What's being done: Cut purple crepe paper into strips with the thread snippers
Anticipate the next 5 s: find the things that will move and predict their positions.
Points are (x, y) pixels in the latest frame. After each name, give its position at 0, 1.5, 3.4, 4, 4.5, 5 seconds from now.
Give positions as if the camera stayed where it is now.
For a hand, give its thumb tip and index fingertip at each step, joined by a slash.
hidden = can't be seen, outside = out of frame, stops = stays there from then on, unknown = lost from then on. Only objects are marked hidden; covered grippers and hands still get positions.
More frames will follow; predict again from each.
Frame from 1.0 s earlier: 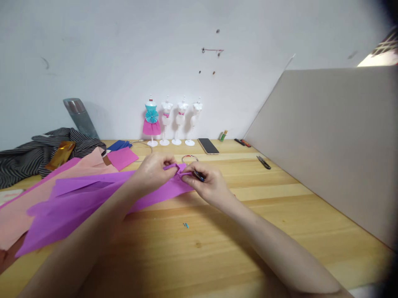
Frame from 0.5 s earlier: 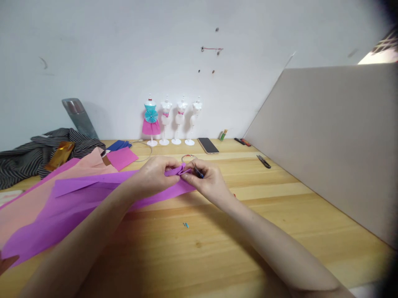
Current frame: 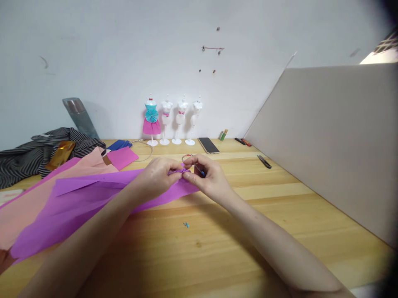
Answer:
purple crepe paper sheet: (99, 197) (123, 194) (112, 191) (112, 190) stops
blue-handled thread snippers: (201, 173) (203, 163) (209, 156) stops
left hand: (182, 172)/(184, 179) (164, 171)/(156, 177) (130, 168)/(118, 168) (125, 165)/(114, 166) (126, 164)/(114, 165) (121, 163)/(110, 165)
right hand: (183, 173)/(184, 170) (187, 162)/(190, 166) (195, 157)/(200, 160) (196, 157)/(202, 159) (196, 158)/(202, 161) (196, 160)/(202, 163)

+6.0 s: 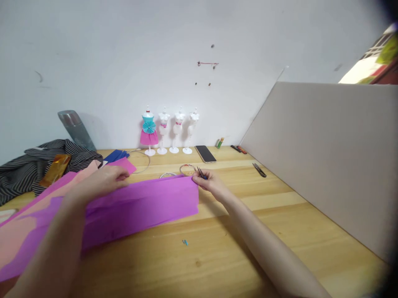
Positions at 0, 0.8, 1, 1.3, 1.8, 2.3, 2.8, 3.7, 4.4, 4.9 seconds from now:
purple crepe paper sheet: (109, 214) (104, 203) (105, 202) (100, 202) (102, 204) (104, 202) (104, 203) (105, 203) (106, 205) (107, 207)
blue-handled thread snippers: (203, 175) (201, 178) (202, 179) (201, 178) (199, 177) (201, 180) (199, 182) stops
right hand: (191, 177)/(196, 182) (190, 181)/(198, 187) (190, 180)/(200, 186) (191, 179)/(202, 187) (191, 179)/(202, 187) (188, 185)/(192, 187) (186, 186)/(194, 192) (186, 185)/(193, 190) (185, 187)/(191, 192) (184, 190)/(191, 192)

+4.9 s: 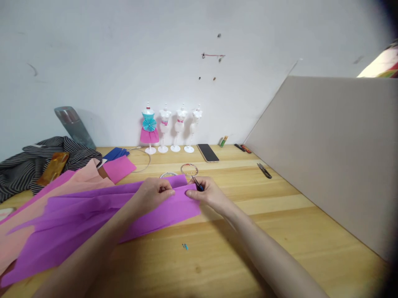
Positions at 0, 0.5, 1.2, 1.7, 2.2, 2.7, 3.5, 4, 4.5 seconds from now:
blue-handled thread snippers: (198, 185) (198, 187) (217, 178) (204, 180) (201, 182) (201, 183) (202, 187) (200, 182) (200, 181)
left hand: (171, 192)/(168, 199) (171, 194)/(162, 198) (169, 193)/(158, 195) (171, 195)/(161, 197) (171, 195)/(161, 196) (171, 196)/(161, 197) (168, 197)/(157, 197) (170, 200)/(161, 202) (168, 200)/(156, 198)
right hand: (184, 194)/(192, 195) (182, 196)/(189, 194) (196, 180)/(199, 184) (187, 186)/(195, 188) (185, 191)/(194, 195) (186, 191)/(194, 198) (190, 196)/(198, 194) (185, 192)/(192, 192) (187, 185)/(195, 188)

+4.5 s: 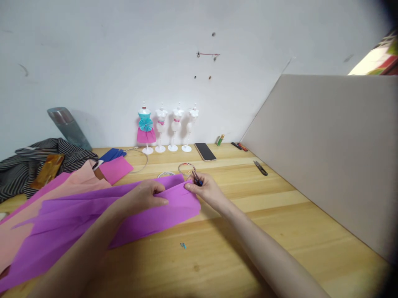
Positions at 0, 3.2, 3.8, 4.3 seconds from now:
purple crepe paper sheet: (97, 209) (109, 216) (100, 211) (116, 211)
left hand: (165, 200)/(153, 198) (129, 178)/(130, 170) (162, 179)/(152, 188) (149, 177)/(138, 183)

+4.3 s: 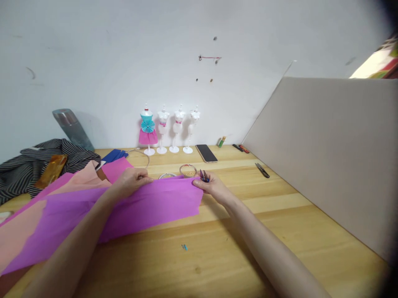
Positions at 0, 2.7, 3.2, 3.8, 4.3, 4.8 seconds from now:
purple crepe paper sheet: (118, 211) (111, 214) (106, 233) (88, 187) (133, 188) (141, 191)
blue-handled thread snippers: (205, 177) (189, 188) (194, 189) (177, 215) (173, 215) (181, 200)
left hand: (151, 178)/(140, 184) (102, 193)/(102, 194) unknown
right hand: (191, 182)/(197, 183) (184, 192)/(188, 195) (184, 192)/(192, 196) (163, 230)/(168, 227) (167, 221)/(173, 221) (181, 204)/(180, 205)

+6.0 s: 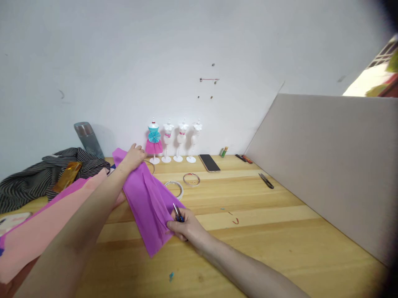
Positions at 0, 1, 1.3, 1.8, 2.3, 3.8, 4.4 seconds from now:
purple crepe paper sheet: (146, 195) (147, 192) (150, 190) (150, 191) (149, 191) hidden (146, 184)
blue-handled thread snippers: (178, 216) (189, 208) (195, 204) (194, 206) (192, 207) (196, 218) (195, 222)
left hand: (143, 157)/(145, 159) (180, 218)/(187, 228) (196, 228)/(195, 243) (190, 217)/(188, 225) (183, 205)/(180, 211) unknown
right hand: (163, 224)/(174, 225) (175, 207)/(181, 211) (183, 206)/(190, 209) (181, 208)/(188, 212) (177, 208)/(183, 211) (193, 203)/(186, 216) (195, 206)/(186, 218)

